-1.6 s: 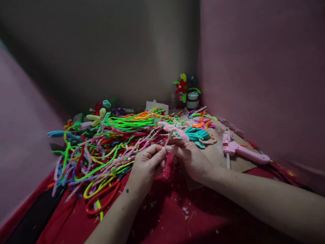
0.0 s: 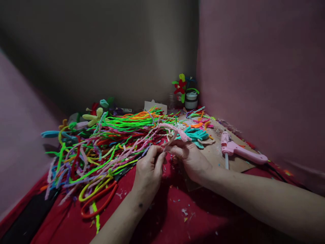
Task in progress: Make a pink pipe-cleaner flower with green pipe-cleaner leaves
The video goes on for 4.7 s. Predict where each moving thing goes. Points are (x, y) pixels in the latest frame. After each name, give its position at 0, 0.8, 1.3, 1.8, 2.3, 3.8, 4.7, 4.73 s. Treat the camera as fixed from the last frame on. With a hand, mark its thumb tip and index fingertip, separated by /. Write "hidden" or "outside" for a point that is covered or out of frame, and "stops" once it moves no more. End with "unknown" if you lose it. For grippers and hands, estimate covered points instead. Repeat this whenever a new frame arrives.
pink pipe-cleaner flower: (175, 132) (170, 129) stops

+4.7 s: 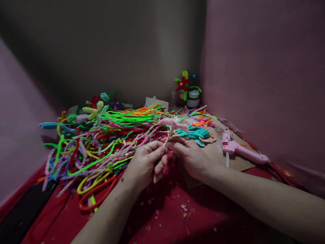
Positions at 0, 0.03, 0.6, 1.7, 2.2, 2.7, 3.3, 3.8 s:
pink pipe-cleaner flower: (172, 125) (172, 125) (174, 125) (178, 126) (173, 124) (174, 124) stops

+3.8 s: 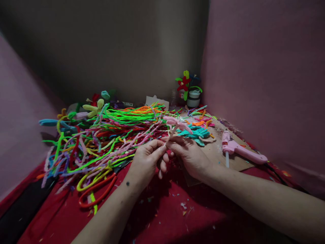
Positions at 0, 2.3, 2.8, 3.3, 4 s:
left hand: (169, 146)/(169, 152) (178, 156)/(181, 155) (175, 154)/(179, 154) (170, 150)/(174, 151) (159, 136)/(159, 140)

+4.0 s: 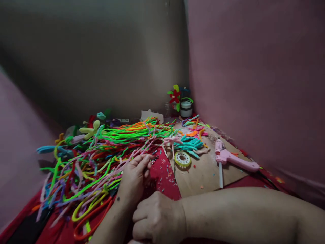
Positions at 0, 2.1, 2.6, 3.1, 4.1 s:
pair of green pipe cleaners: hidden hidden (123, 119) (106, 102) (143, 145)
left hand: (152, 155)/(154, 158) (127, 127)/(126, 125) (125, 121)/(124, 121) (109, 103)/(109, 105) (122, 176)/(125, 166)

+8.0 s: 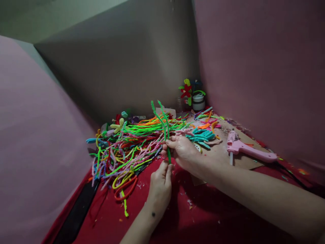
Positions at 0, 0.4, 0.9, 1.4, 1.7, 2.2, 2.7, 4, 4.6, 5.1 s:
pair of green pipe cleaners: (167, 139) (159, 147) (152, 147) (155, 151) (159, 150) (160, 151) (160, 149) (159, 152) (156, 158) (153, 161)
left hand: (172, 166)/(175, 170) (156, 146)/(156, 151) (153, 141)/(144, 152) (158, 145)/(151, 153) (159, 149)/(156, 155) (160, 148)/(156, 157) unknown
right hand: (162, 140)/(166, 142) (155, 150)/(159, 153) (157, 156)/(156, 161) (156, 157)/(158, 158) (159, 155)/(162, 157) (160, 155)/(165, 159) (161, 151)/(164, 153) (163, 154)/(163, 158) (162, 160)/(161, 164) (159, 161)/(158, 164)

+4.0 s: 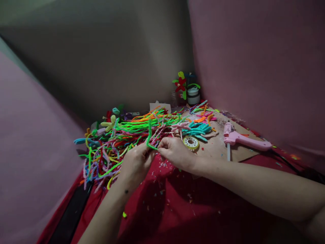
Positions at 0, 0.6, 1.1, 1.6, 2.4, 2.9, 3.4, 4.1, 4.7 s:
pair of green pipe cleaners: (155, 148) (152, 154) (150, 157) (149, 156) (147, 151) (148, 149) (142, 148) (154, 152) (161, 152)
left hand: (156, 152)/(159, 153) (155, 157)/(152, 162) (143, 163)/(141, 157) (152, 158)/(150, 164) (145, 148)/(141, 157) (148, 146)/(142, 155) (140, 144)/(136, 153) (151, 147)/(148, 155) (152, 142)/(154, 144)
right hand: (160, 149)/(160, 154) (159, 156)/(158, 160) (156, 157)/(155, 160) (156, 161)/(154, 166) (151, 161)/(159, 168) (156, 160)/(161, 165) (157, 164)/(163, 169) (157, 150)/(160, 156) (155, 149)/(162, 154)

